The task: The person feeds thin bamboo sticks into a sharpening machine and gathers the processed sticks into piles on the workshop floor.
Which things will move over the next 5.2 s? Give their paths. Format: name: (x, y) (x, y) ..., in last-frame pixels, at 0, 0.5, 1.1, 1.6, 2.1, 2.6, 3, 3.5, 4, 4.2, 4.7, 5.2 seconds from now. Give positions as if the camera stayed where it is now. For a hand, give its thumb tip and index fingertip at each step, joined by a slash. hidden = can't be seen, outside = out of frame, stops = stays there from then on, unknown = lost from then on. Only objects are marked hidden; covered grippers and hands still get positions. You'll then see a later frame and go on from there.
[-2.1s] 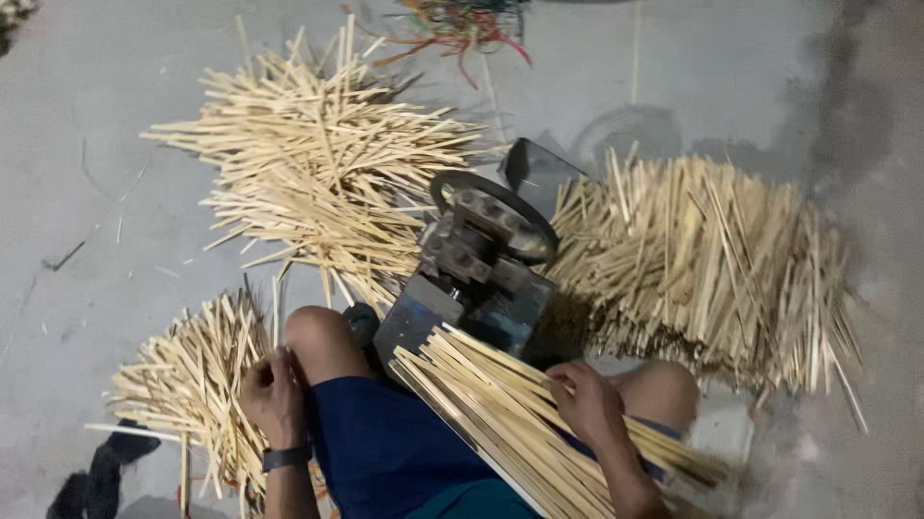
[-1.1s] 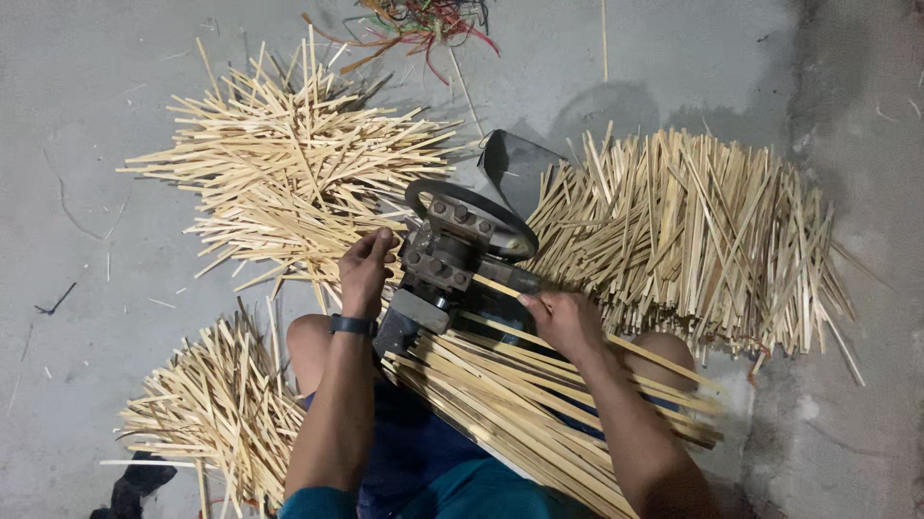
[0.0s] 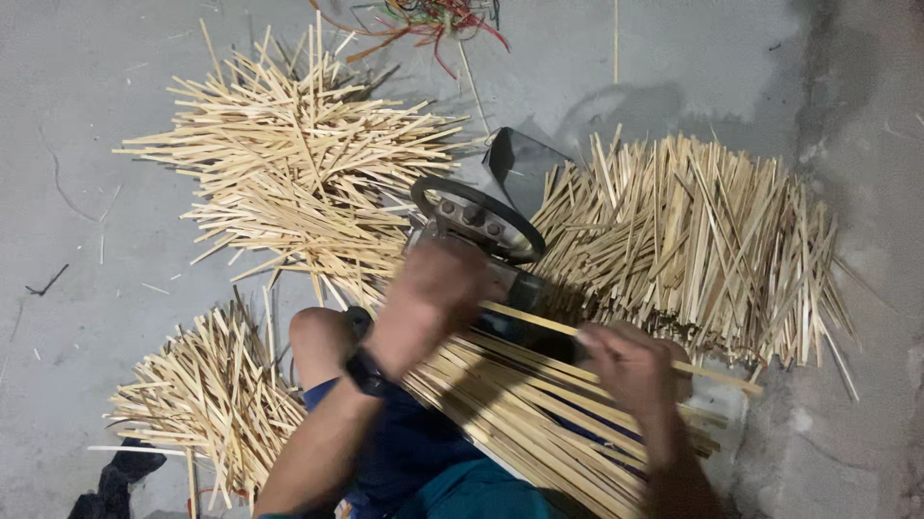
thin bamboo stick: (621, 346) (534, 308) (189, 160) hidden hidden hidden hidden hidden hidden hidden hidden hidden
thin bamboo stick: hidden hidden (604, 364) (537, 307) (454, 218) (637, 356) (533, 307) (184, 131) (331, 174) hidden hidden hidden
thin bamboo stick: hidden hidden hidden hidden hidden hidden hidden (606, 380) (531, 306) (419, 245) (329, 103) (624, 349)
bunch of thin bamboo strips: hidden hidden hidden hidden hidden hidden hidden hidden hidden (329, 190) (284, 134) (339, 243)
left hand: (474, 296)/(477, 284) (387, 226)/(387, 226) (308, 187)/(326, 184) (401, 225)/(408, 233) (425, 222)/(440, 189) (400, 240)/(399, 228) (404, 226)/(402, 228) (316, 182)/(338, 184) (402, 234)/(404, 240) (375, 211)/(381, 212) (391, 161)/(402, 146) (382, 223)/(393, 219)
right hand: (585, 338)/(583, 331) (563, 324)/(562, 321) (596, 365)/(591, 358) (557, 328)/(563, 310) (562, 333)/(576, 307) (634, 356)/(632, 355) (572, 326)/(569, 323) (589, 374)/(585, 369) (560, 321)/(559, 314) (563, 329)/(567, 320) (543, 339)/(563, 289) (626, 353)/(624, 348)

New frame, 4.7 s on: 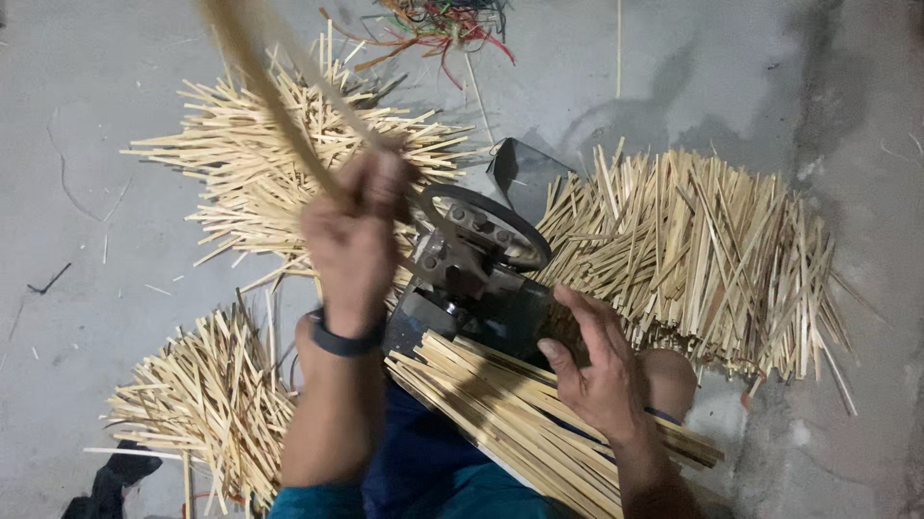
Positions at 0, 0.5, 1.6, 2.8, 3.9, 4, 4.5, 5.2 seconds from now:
thin bamboo stick: (339, 108) (617, 351) hidden hidden hidden hidden hidden hidden
bunch of thin bamboo strips: (296, 137) (341, 245) (328, 199) (247, 162) (320, 184) (306, 177) (615, 364) (315, 193)
thin bamboo stick: hidden hidden (592, 378) (289, 180) hidden hidden hidden hidden
dark-sided bamboo stick: hidden hidden hidden (596, 404) (423, 249) (349, 195) (592, 335) (609, 357)
left hand: (398, 165)/(408, 150) (384, 226)/(395, 222) (359, 218)/(374, 228) (335, 185)/(347, 187) (396, 220)/(400, 222) (370, 202)/(377, 209) (499, 316)/(508, 312) (378, 231)/(375, 237)
right hand: (541, 338)/(561, 290) (619, 355)/(618, 350) (597, 381)/(589, 370) (566, 388)/(564, 386) (571, 342)/(580, 329) (569, 349)/(577, 335) (565, 340)/(570, 317) (600, 351)/(600, 345)

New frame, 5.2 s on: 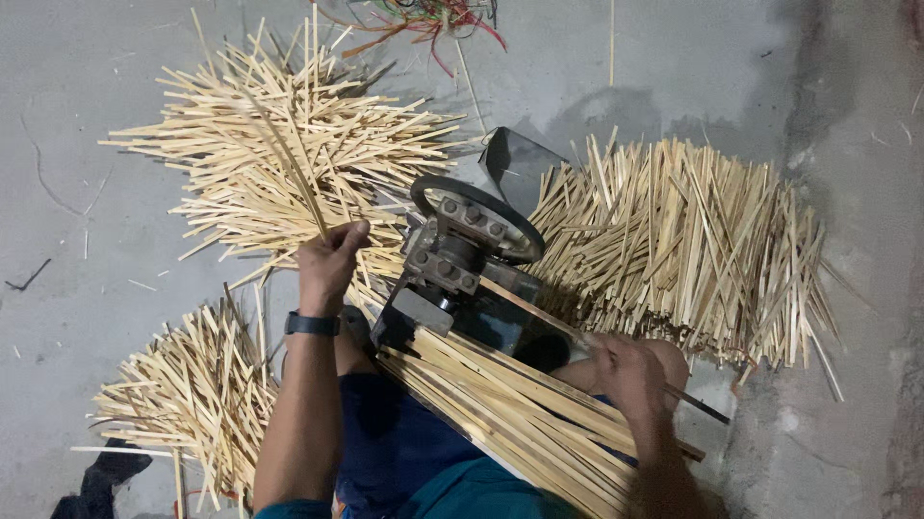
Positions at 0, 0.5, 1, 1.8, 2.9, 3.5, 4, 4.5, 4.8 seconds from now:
bunch of thin bamboo strips: (300, 187) (282, 168) (253, 200) (291, 176) (249, 162) (248, 196) (255, 201) (277, 195) (301, 193)
dark-sided bamboo stick: (603, 349) (327, 195) hidden hidden hidden hidden hidden hidden hidden
thin bamboo stick: hidden hidden (596, 368) (390, 231) (615, 351) (591, 325) hidden hidden hidden
dark-sided bamboo stick: hidden hidden hidden hidden hidden hidden (592, 389) (622, 351) (516, 290)
left hand: (366, 226)/(364, 232) (365, 207)/(373, 209) (282, 206)/(300, 211) (359, 200)/(370, 207) (340, 235)/(339, 233) (332, 256)/(334, 263) (330, 240)/(336, 253) (326, 207)/(344, 209) (370, 218)/(376, 220)
right hand: (594, 342)/(594, 336) (569, 380)/(567, 374) (608, 378)/(602, 374) (577, 346)/(580, 331) (624, 353)/(626, 353) (579, 358)/(581, 346) (573, 384)/(576, 379) (614, 346)/(611, 348) (568, 314)/(567, 308)

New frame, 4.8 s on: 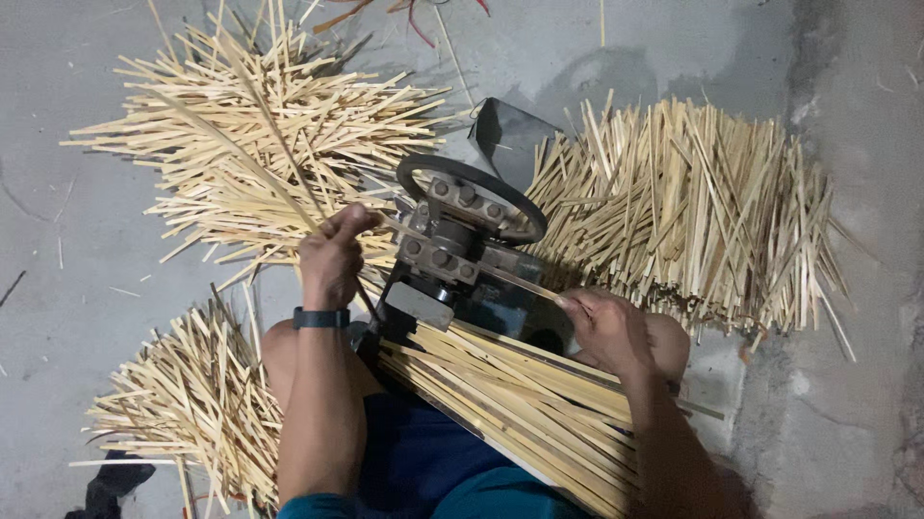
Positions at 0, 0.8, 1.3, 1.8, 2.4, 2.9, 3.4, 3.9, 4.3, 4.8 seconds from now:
bunch of thin bamboo strips: (282, 185) (615, 342) (246, 161) (309, 162) (247, 170) (275, 166) (571, 297) (213, 151) (316, 154) (313, 185)
dark-sided bamboo stick: (513, 280) (600, 298) (630, 321) (299, 167) hidden hidden hidden hidden hidden hidden
thin bamboo stick: hidden hidden hidden (594, 373) (623, 317) (367, 211) (601, 279) (668, 332) (476, 255) (314, 189)
left hand: (357, 209)/(363, 211) (503, 296)/(534, 275) (329, 193)/(338, 203) (369, 183)/(388, 190) (328, 193)/(337, 202) (352, 184)/(361, 187) (519, 320)/(538, 300) (315, 185)/(331, 192) (383, 191)/(392, 196) (369, 200)/(379, 197)
right hand: (566, 303)/(564, 297) (569, 310)/(577, 286) (601, 307)/(596, 305) (574, 365)/(576, 359) (594, 315)/(593, 311) (561, 319)/(568, 298) (578, 292)/(574, 261) (650, 320)/(635, 323) (611, 311)/(596, 308) (580, 366)/(581, 362)

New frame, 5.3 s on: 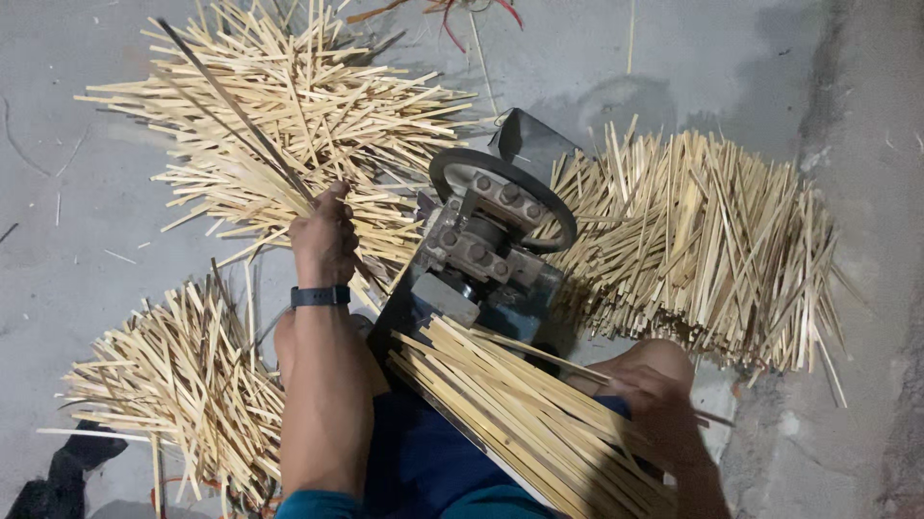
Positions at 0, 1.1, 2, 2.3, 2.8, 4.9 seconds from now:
bunch of thin bamboo strips: (267, 161) (319, 135) (319, 143) (334, 143) (60, 310) hidden
thin bamboo stick: (599, 376) hidden (573, 305) (386, 198) hidden hidden
left hand: (338, 185)/(345, 190) (380, 191)/(391, 184) (386, 181)/(391, 194) (396, 176)/(409, 184) (131, 322)/(151, 328) (348, 301)/(346, 297)
right hand: (616, 389)/(617, 382) (585, 343)/(595, 318) (570, 305)/(573, 293) (566, 331)/(570, 317) (571, 396)/(571, 384) (607, 345)/(604, 347)

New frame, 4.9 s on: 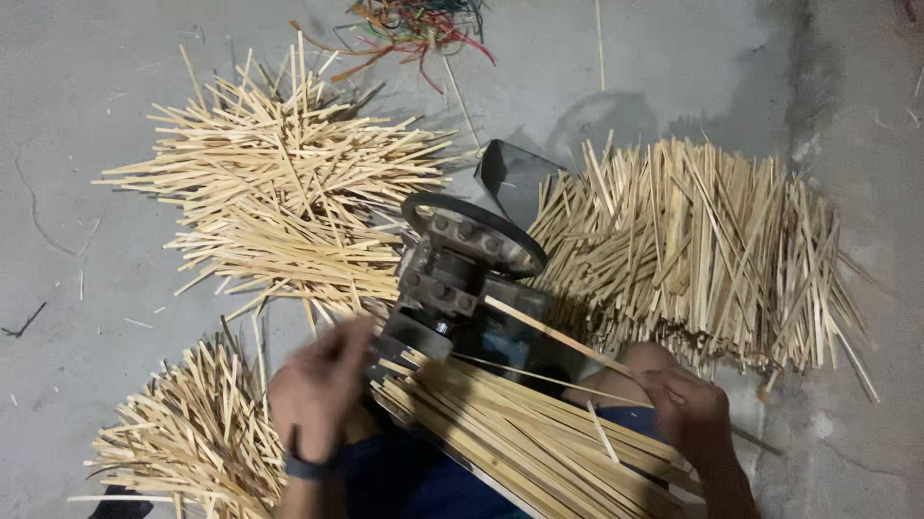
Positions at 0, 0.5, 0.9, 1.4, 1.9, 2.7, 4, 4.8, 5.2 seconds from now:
thin bamboo stick: (632, 375) (569, 346) hidden hidden hidden hidden hidden hidden hidden
thin bamboo stick: hidden hidden (642, 433) (667, 386) (424, 252) (716, 407) (238, 196) (313, 185) hidden
thin bamboo stick: hidden hidden hidden hidden hidden hidden (656, 423) (422, 255) (554, 309)
left hand: (367, 347)/(365, 342) (386, 242)/(378, 237) (385, 231)/(372, 228) (388, 245)/(387, 244) (422, 236)/(429, 250) (400, 240)/(395, 237) (308, 228)/(329, 222) (418, 245)/(424, 246) (476, 328)/(497, 306)
right hand: (635, 376)/(633, 378) (600, 372)/(602, 366) (629, 436)/(630, 422) (683, 406)/(689, 390) (631, 388)/(638, 368) (684, 387)/(679, 382) (673, 425)/(670, 425) (632, 387)/(634, 365) (613, 399)/(633, 366)

